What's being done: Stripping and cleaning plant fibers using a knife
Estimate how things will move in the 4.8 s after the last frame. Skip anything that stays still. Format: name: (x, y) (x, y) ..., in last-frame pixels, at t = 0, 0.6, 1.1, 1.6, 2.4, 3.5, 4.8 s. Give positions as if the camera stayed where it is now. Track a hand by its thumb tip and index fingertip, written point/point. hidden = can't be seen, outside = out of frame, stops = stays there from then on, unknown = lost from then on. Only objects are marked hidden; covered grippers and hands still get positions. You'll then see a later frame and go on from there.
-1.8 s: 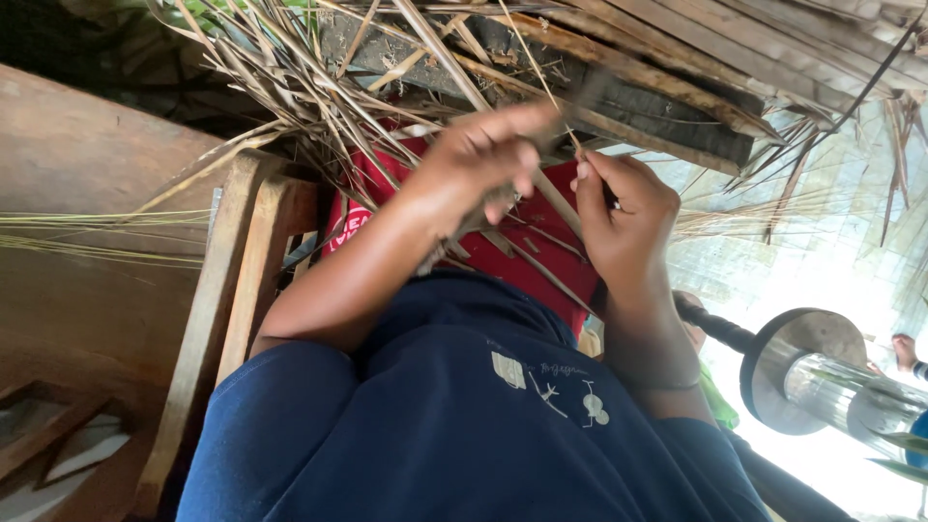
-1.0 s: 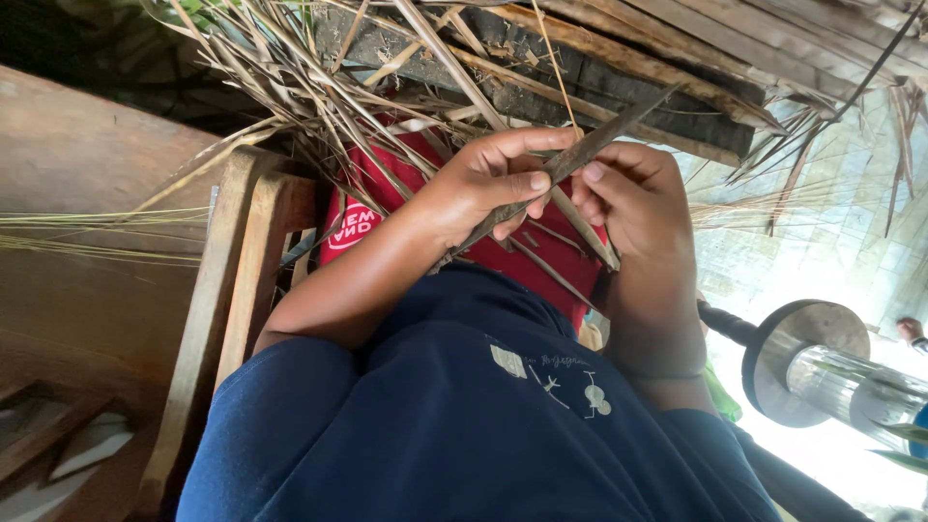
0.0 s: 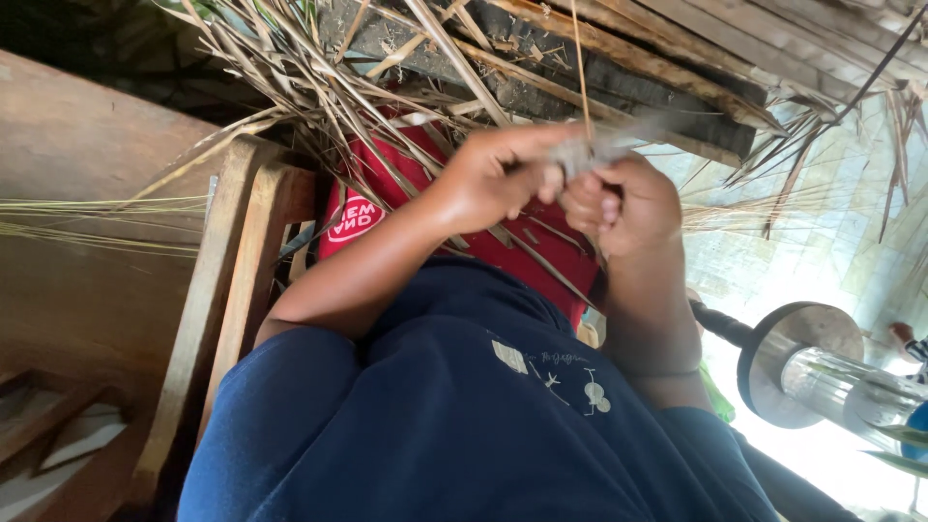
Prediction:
long metal knife: (568, 157) (554, 189) (551, 176) (558, 151) (547, 168) (542, 113) (420, 110)
thin palm leaf rib: (584, 96) (550, 112) (558, 103) (566, 85) (564, 90) (545, 83) (660, 71)
left hand: (552, 166)/(583, 126) (551, 200)/(595, 159) (544, 187)/(574, 151) (544, 167)/(571, 110) (533, 180)/(570, 142) (532, 125)/(547, 89) (427, 62)/(433, 46)
right hand: (601, 171)/(593, 190) (584, 185)/(576, 165) (580, 167)/(576, 192) (587, 152)/(572, 168) (591, 158)/(583, 183) (579, 160)/(567, 151) (657, 137)/(652, 112)

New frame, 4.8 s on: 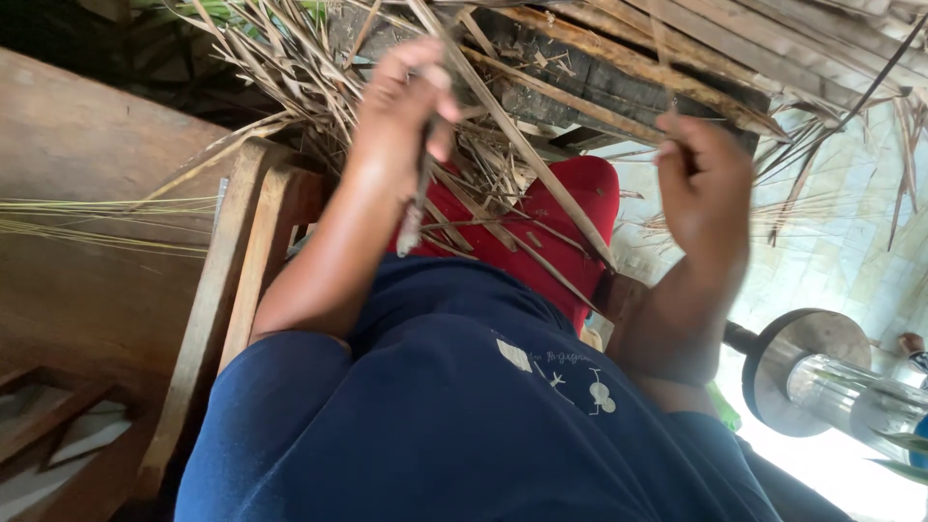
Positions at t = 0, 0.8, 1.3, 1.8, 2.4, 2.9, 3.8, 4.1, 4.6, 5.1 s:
long metal knife: (432, 116) (578, 168) (583, 156) (577, 153) (558, 115) (571, 166) (521, 103) (573, 179) (565, 201) (511, 171)
thin palm leaf rib: (667, 80) (585, 83) (571, 88) (577, 94) (561, 92) (565, 97) (577, 100) (584, 104) (550, 132) (571, 107)
left hand: (440, 70)/(446, 54) (580, 169)/(605, 125) (578, 158)/(591, 120) (566, 160)/(588, 120) (546, 134)/(562, 93) (568, 175)/(592, 139) (520, 117)/(528, 81) (561, 190)/(587, 148) (555, 210)/(582, 172) (547, 162)/(575, 157)
right hand: (665, 144)/(659, 119) (622, 140)/(611, 159) (613, 144)/(604, 170) (599, 151)/(583, 180) (591, 153)/(571, 161) (589, 157)/(574, 192) (592, 161)/(580, 142) (599, 164)/(598, 161) (592, 193)/(603, 183) (601, 167)/(607, 173)

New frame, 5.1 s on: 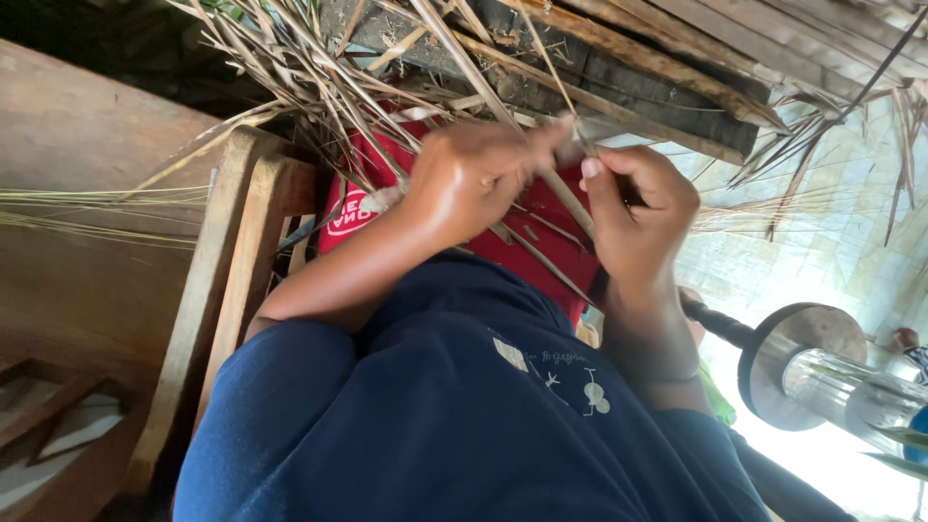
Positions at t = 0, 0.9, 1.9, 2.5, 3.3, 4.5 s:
long metal knife: (500, 160) (539, 127) (535, 192) (549, 164) (535, 168) (542, 176)
thin palm leaf rib: (563, 93) (549, 80) (534, 119) (566, 105) (531, 104) (543, 107)
left hand: (538, 150)/(566, 145) (536, 128)/(555, 91) (525, 192)/(561, 166) (539, 166)/(570, 136) (528, 171)/(552, 147) (536, 175)/(566, 145)
right hand: (593, 156)/(599, 162) (580, 147)/(583, 146) (574, 183)/(562, 174) (574, 172)/(565, 183) (550, 166)/(558, 207) (549, 160)/(554, 215)

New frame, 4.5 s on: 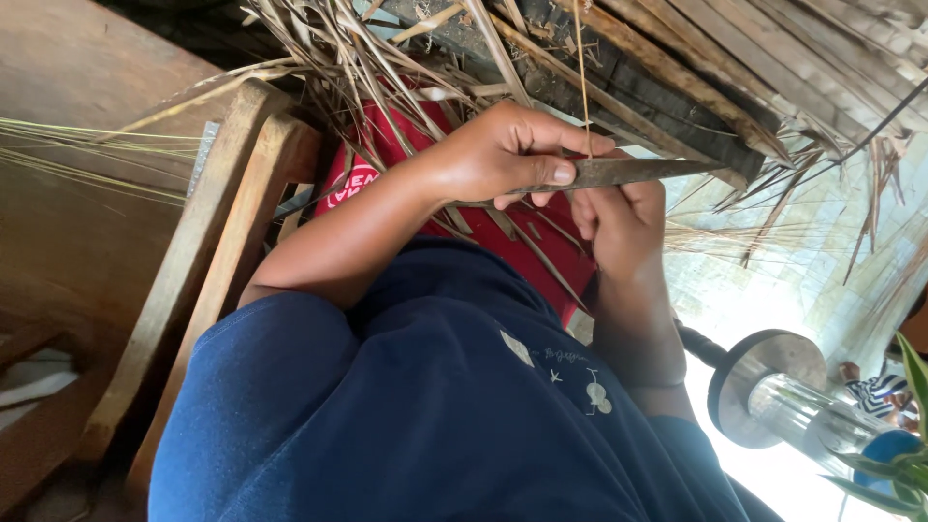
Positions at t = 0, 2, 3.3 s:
long metal knife: (577, 174) hidden (594, 195)
thin palm leaf rib: (586, 104) (683, 107) (606, 131)
right hand: (583, 159)/(579, 215) (777, 148)/(756, 145) (612, 187)/(601, 220)

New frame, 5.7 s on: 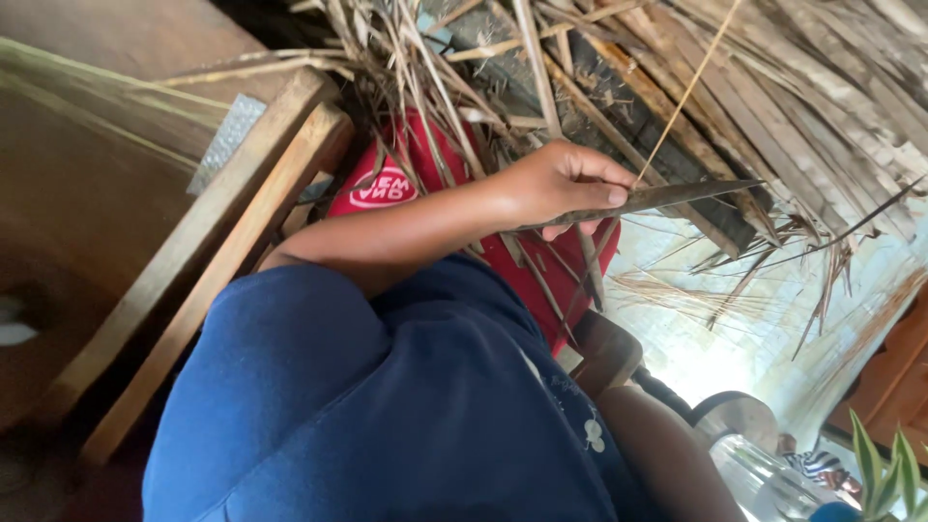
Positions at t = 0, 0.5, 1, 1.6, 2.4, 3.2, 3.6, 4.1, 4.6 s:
long metal knife: (624, 203) (644, 204) (644, 160) (616, 170) (592, 175) (584, 180) (585, 181) (584, 186) (588, 97)
thin palm leaf rib: (652, 154) (688, 129) (705, 128) (724, 120) (721, 133) (719, 135) (718, 135) (723, 131) (645, 130)
left hand: (619, 197)/(640, 188) (643, 200)/(667, 187) (640, 156)/(666, 141) (617, 165)/(637, 149) (595, 172)/(607, 160) (602, 177)/(607, 163) (605, 180)/(611, 166) (605, 183)/(619, 168) (608, 84)/(616, 85)
right hand: (657, 463)/(659, 476) (638, 214)/(623, 218) (692, 187)/(654, 182) (702, 192)/(689, 181) (691, 186)/(675, 171) (697, 187)/(672, 184) (697, 186)/(673, 176) (694, 188)/(661, 192) (647, 191)/(627, 189)

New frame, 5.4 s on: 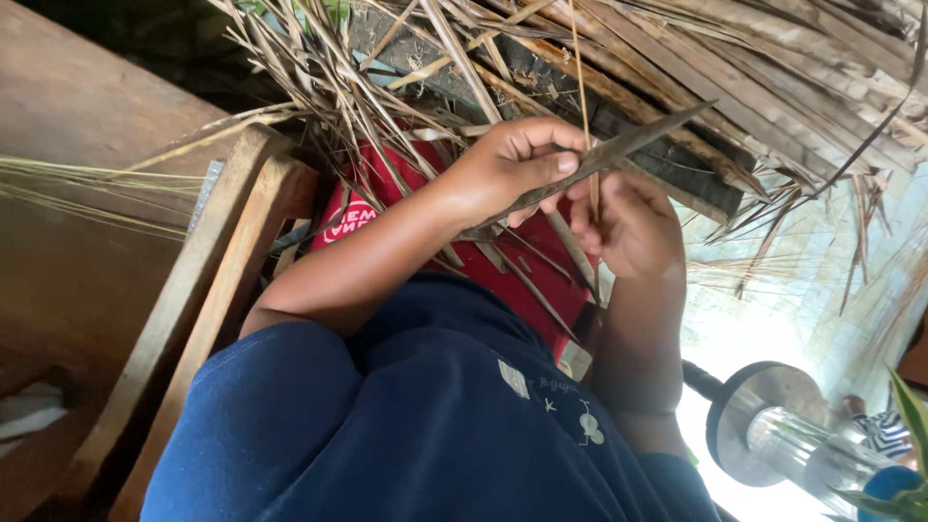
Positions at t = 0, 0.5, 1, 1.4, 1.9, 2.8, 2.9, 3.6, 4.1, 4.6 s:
long metal knife: (577, 168) (569, 183) (577, 208) (568, 189) (569, 209) (581, 189) (563, 175) (580, 194) (570, 203) (519, 114)
thin palm leaf rib: (586, 123) (576, 97) (583, 118) (568, 116) (582, 139) (576, 139) (581, 127) stops
left hand: (572, 158)/(600, 147) (568, 175)/(593, 154) (576, 213)/(603, 158) (573, 189)/(595, 158) (570, 210)/(603, 171) (585, 198)/(599, 157) (577, 178)/(588, 134) (574, 209)/(601, 166) (562, 204)/(591, 157) (529, 128)/(547, 83)
right hand: (606, 179)/(572, 188) (589, 177)/(583, 179) (605, 173)/(600, 171) (596, 173)/(589, 170) (616, 186)/(608, 184) (605, 188)/(594, 198) (601, 184)/(590, 187) (613, 185)/(602, 191) (605, 186)/(596, 183) (595, 191)/(588, 179)

